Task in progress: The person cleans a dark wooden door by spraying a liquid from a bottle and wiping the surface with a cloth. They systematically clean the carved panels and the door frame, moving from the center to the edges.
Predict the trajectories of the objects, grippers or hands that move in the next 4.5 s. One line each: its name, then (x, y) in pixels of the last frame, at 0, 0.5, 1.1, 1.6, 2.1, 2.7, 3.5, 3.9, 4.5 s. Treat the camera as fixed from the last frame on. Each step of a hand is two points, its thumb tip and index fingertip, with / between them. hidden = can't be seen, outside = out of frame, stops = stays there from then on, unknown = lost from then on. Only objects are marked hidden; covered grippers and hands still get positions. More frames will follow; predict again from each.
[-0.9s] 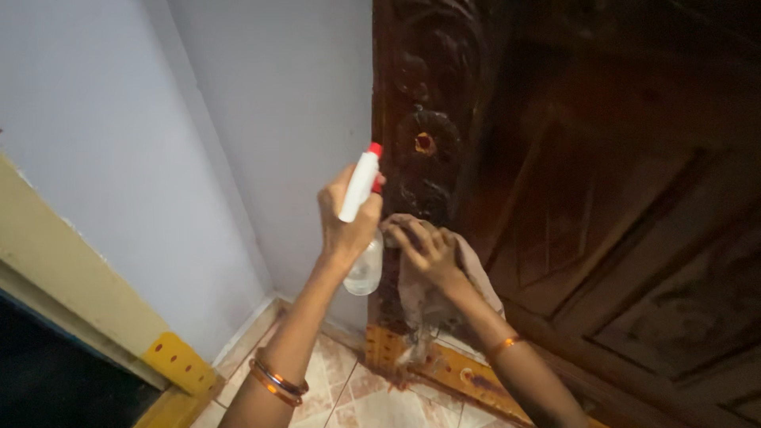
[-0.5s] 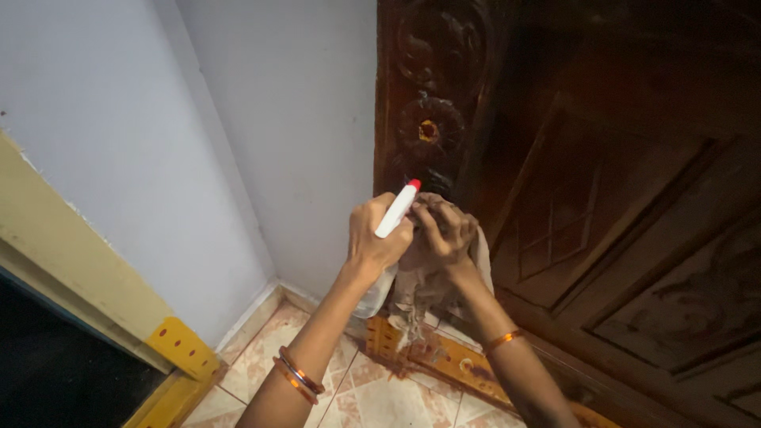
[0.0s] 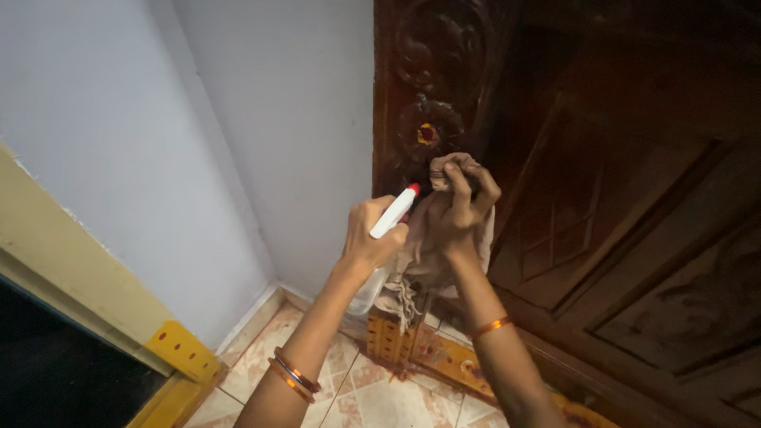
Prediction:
clear spray bottle with white and red sprayer: (380, 247) (367, 250) (357, 240) (360, 237) (346, 233) (345, 233) (363, 238) (365, 258) (360, 270)
beige fringed cloth: (440, 238) (429, 284) (420, 255) (422, 262) (409, 235) (406, 225) (432, 246) (435, 267) (416, 289)
left hand: (396, 224)/(397, 219) (377, 218)/(382, 210) (362, 212)/(367, 199) (362, 206)/(369, 196) (348, 205)/(354, 195) (345, 202)/(351, 190) (367, 209)/(373, 195) (375, 233)/(380, 224) (364, 248)/(371, 234)
right hand: (454, 182)/(449, 168) (409, 235)/(401, 225) (419, 205)/(414, 188) (421, 213)/(414, 196) (391, 166)/(387, 155) (397, 164)/(391, 149) (437, 201)/(431, 189) (414, 230)/(414, 216) (391, 252)/(384, 241)

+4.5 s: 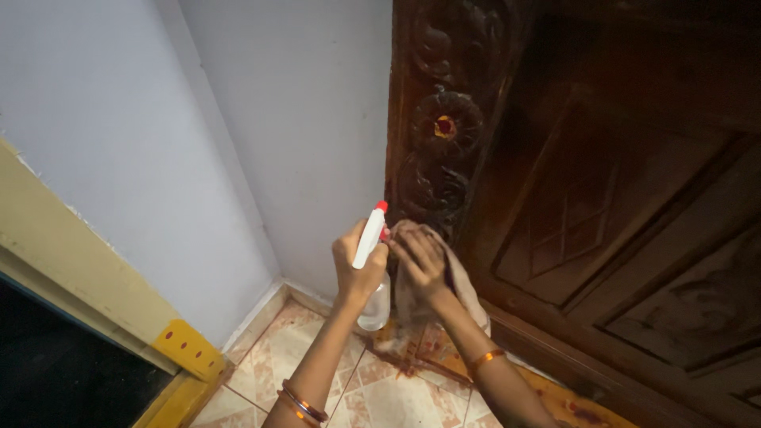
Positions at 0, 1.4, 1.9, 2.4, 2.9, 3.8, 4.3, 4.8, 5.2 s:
clear spray bottle with white and red sprayer: (372, 266) (377, 248) (375, 242) (376, 241) (378, 256) (372, 264) (381, 267) (375, 273) (376, 283)
beige fringed cloth: (428, 285) (449, 272) (439, 266) (435, 241) (443, 253) (428, 282) (433, 288) (434, 294) (428, 273)
left hand: (376, 244)/(383, 229) (376, 230)/(384, 211) (376, 221)/(382, 202) (375, 218)/(375, 207) (379, 234)/(387, 217) (372, 239)/(379, 224) (381, 243)/(387, 226) (376, 250)/(382, 234) (379, 261)/(383, 247)
right hand: (402, 247)/(395, 237) (434, 249)/(432, 225) (437, 218)/(438, 209) (399, 185)/(408, 170) (425, 191)/(427, 186) (400, 241)/(394, 224) (405, 251)/(400, 232) (416, 257)/(409, 245) (417, 232)/(421, 220)

